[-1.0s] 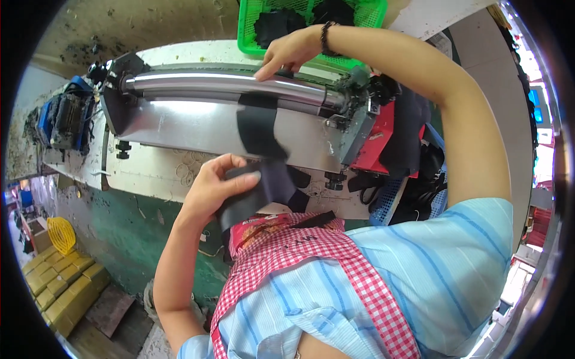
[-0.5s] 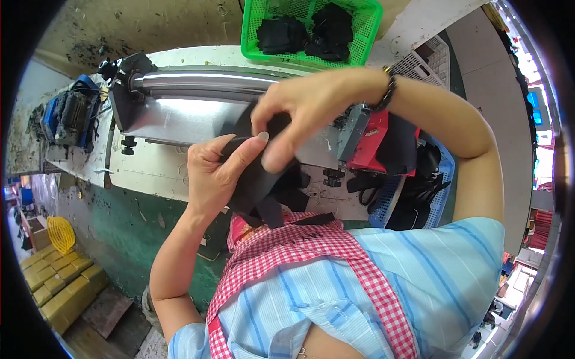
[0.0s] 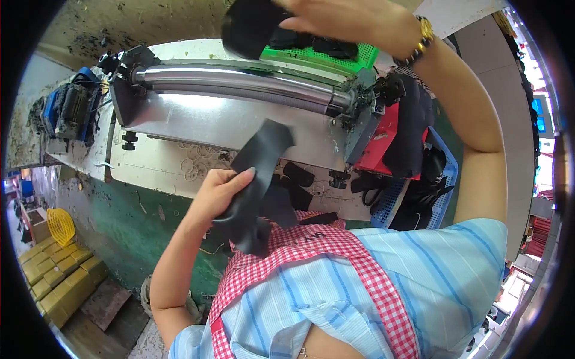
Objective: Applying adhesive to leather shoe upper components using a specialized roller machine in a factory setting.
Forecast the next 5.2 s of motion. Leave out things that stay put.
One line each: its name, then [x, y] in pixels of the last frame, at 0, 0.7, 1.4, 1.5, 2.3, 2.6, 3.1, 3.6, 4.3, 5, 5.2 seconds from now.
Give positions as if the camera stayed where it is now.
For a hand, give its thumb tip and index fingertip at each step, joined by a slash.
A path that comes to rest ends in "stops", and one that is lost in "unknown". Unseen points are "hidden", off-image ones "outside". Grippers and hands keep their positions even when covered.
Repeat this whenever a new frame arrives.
bunch of black leather pieces: [256, 190] [261, 181] [252, 169] [256, 159] [267, 216] [311, 197] [261, 186] [255, 139] [242, 129] hidden hidden
curved black leather piece: hidden [303, 36] [264, 21] hidden hidden hidden hidden hidden hidden hidden hidden
left hand: [252, 168]/[251, 186] [249, 172]/[250, 173] [256, 168]/[260, 188] [258, 157]/[261, 175] [259, 216]/[264, 175] [288, 215]/[304, 173] [259, 174]/[255, 186] [242, 133]/[246, 148] [243, 135]/[235, 140] [284, 196]/[289, 183] [284, 196]/[287, 186]
right hand: [296, 22]/[294, 4] outside [299, 26]/[310, 6] [299, 45]/[319, 18] [428, 48]/[425, 22] [386, 191]/[392, 161] [297, 157]/[300, 143] [261, 78]/[268, 79] [290, 89]/[299, 81] [303, 0]/outside outside

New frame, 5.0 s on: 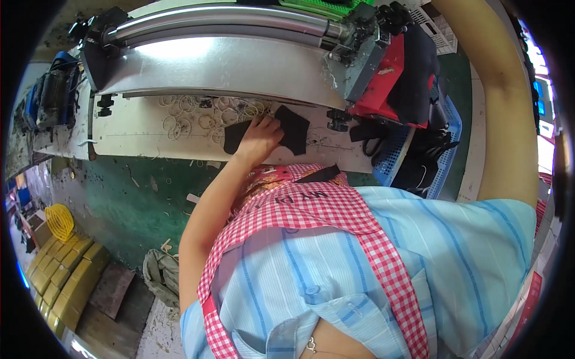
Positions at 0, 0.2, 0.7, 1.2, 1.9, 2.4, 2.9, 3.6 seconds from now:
curved black leather piece: [267, 134] [268, 132] [222, 104] [226, 41] outside hidden hidden hidden
left hand: [277, 148]/[281, 133] [277, 148]/[280, 137] [212, 123]/[211, 113] [271, 93]/[234, 64] outside [401, 92]/[413, 85] [395, 121]/[411, 93] [411, 116]/[405, 81]

